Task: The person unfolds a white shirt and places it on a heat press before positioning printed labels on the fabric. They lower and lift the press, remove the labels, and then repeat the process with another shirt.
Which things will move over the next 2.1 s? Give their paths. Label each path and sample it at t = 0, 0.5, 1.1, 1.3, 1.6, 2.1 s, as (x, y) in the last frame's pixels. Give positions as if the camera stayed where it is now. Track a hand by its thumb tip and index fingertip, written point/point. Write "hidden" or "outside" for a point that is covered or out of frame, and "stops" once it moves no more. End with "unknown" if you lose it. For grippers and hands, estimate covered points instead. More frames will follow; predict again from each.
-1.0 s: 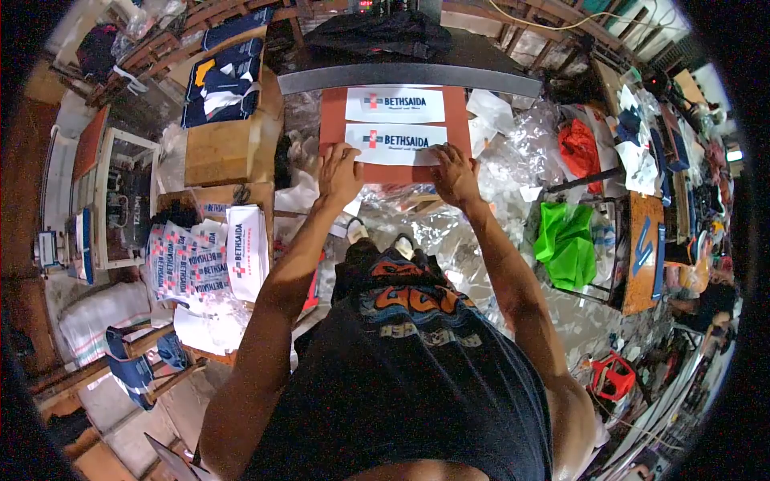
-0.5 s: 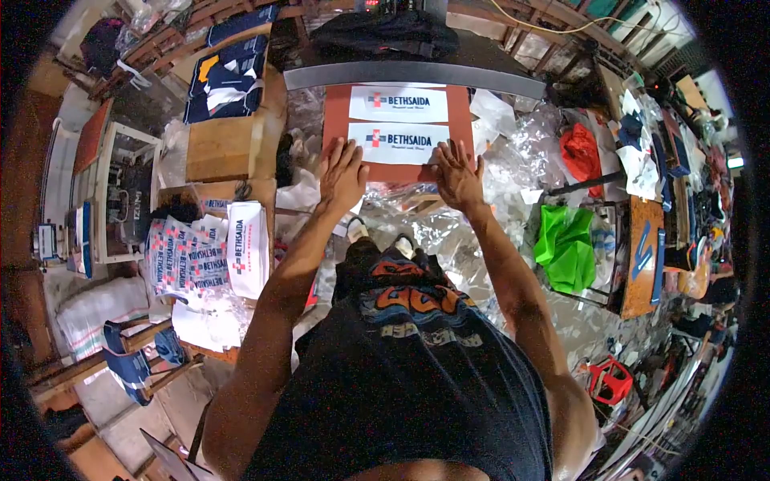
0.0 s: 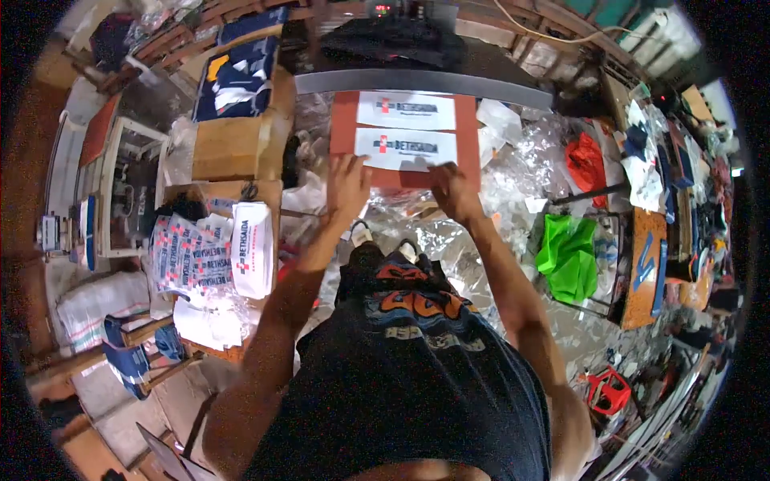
left hand: (370, 176)/(366, 160) (332, 267)/(329, 273) (343, 270)/(343, 275) (371, 226)/(366, 227) (385, 201)/(376, 203) (382, 205)/(378, 208)
right hand: (436, 188)/(431, 171) (415, 270)/(418, 269) (385, 219)/(382, 209) (399, 209)/(397, 195) (397, 197)/(401, 185) (401, 194)/(405, 188)

